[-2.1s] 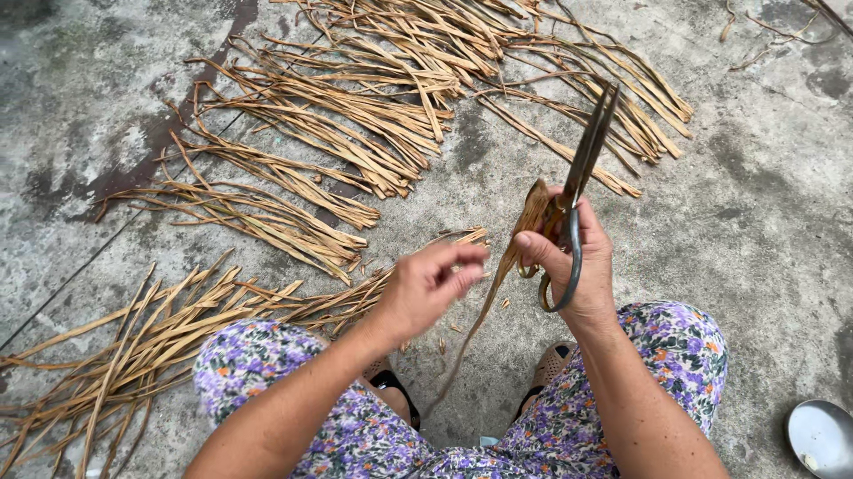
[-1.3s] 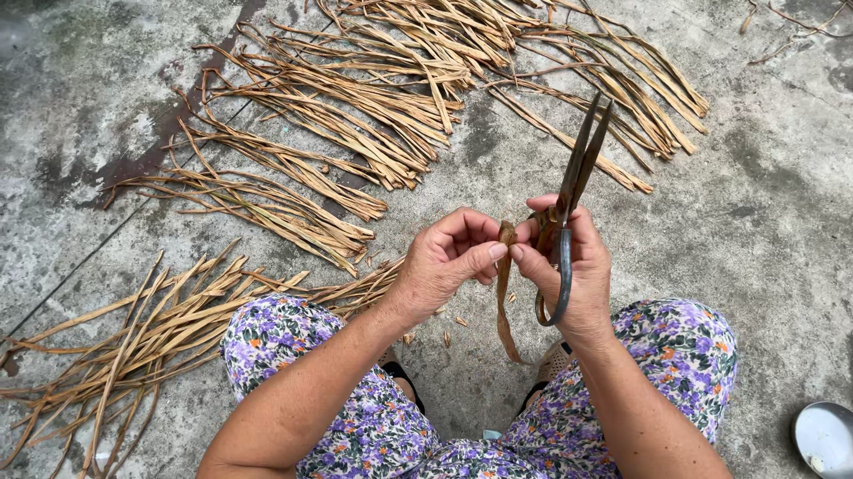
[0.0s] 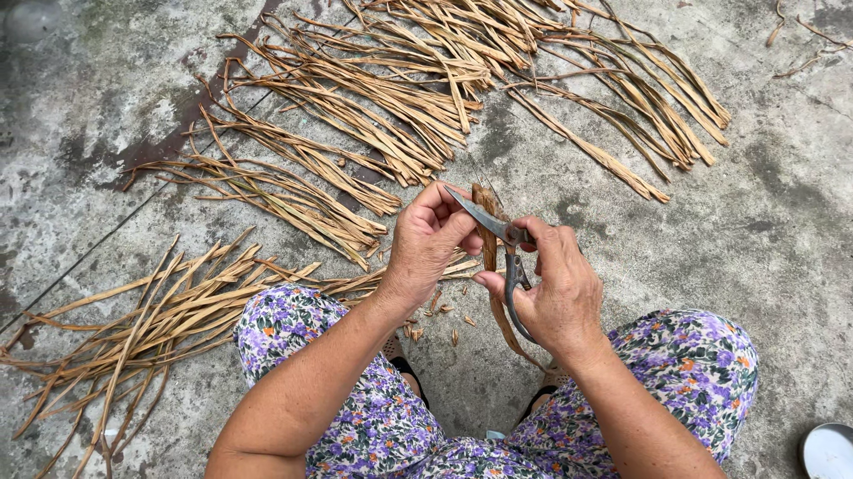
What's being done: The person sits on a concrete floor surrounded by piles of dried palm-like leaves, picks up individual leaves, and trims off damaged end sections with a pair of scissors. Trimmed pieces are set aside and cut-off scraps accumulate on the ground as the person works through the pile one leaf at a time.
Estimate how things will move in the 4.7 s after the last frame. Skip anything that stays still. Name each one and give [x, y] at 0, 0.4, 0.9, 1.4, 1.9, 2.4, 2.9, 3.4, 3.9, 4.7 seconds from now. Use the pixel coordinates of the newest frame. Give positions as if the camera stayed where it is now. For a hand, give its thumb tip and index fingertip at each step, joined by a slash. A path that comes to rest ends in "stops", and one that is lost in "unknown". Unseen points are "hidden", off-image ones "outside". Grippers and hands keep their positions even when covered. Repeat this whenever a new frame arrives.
large metal scissors: [510, 234] [509, 235] [528, 223] [663, 209] [481, 311] [517, 287] [543, 221] [562, 217] [574, 223] [606, 239]
long dried leaf strip: [494, 286] [490, 286] [487, 286] [543, 228] [426, 230] [409, 258] [422, 266] [268, 197] hidden hidden
left hand: [472, 211]/[471, 208] [473, 207]/[471, 207] [475, 206]/[473, 206] [502, 240]/[521, 270] [397, 151]/[408, 142] [408, 176]/[421, 168] [458, 228]/[467, 224] [195, 166]/[209, 165] outside [427, 252]/[426, 253]
right hand: [474, 282]/[518, 222] [478, 280]/[518, 228] [492, 269]/[512, 228] [576, 230]/[607, 199] [472, 347]/[462, 323] [491, 312]/[488, 269] [525, 261]/[529, 234] [549, 240]/[542, 223] [560, 242]/[552, 227] [589, 259]/[583, 244]

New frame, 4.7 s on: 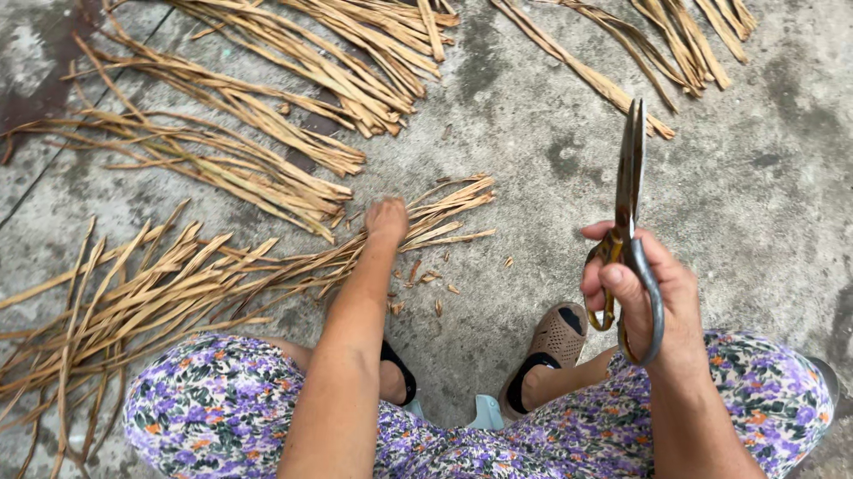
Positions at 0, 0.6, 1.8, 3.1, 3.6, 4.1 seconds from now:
large metal scissors: [624, 234] [621, 233] [525, 226] [602, 234] [589, 228] [584, 224]
pair of dried leaf strips: hidden [406, 188] [494, 302] [456, 338] [468, 335] [478, 333]
left hand: [401, 208]/[400, 208] [411, 189]/[403, 189] [499, 264]/[494, 241] [514, 269]/[521, 270] [518, 274]/[508, 257] [518, 278]/[512, 258]
right hand: [604, 265]/[593, 234] [598, 265]/[590, 236] [488, 281]/[499, 227] [539, 277]/[570, 215] [538, 262]/[573, 204] [532, 269]/[559, 204]

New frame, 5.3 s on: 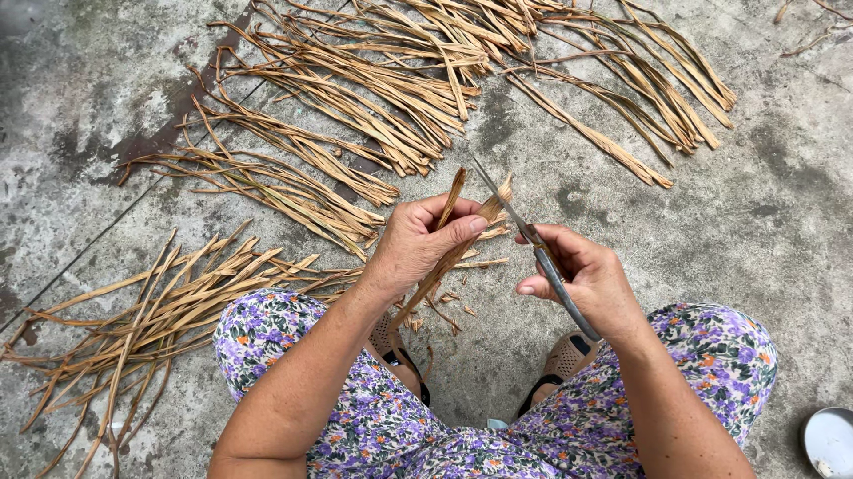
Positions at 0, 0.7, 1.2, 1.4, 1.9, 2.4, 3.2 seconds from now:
large metal scissors: [530, 236] [527, 240] [560, 225] [572, 213] [552, 211] [417, 312] [511, 236]
pair of dried leaf strips: [424, 287] [416, 276] [410, 270] [398, 219] [207, 185] [190, 196] [220, 217]
left hand: [479, 223]/[484, 215] [488, 228]/[479, 222] [458, 196]/[460, 206] [375, 145]/[395, 149] [67, 174]/[82, 153] outside outside
right hand: [518, 289]/[520, 241] [513, 294]/[526, 237] [537, 259]/[541, 231] [547, 236]/[551, 216] [531, 226]/[530, 208] [420, 312]/[413, 329] [492, 246]/[493, 238]

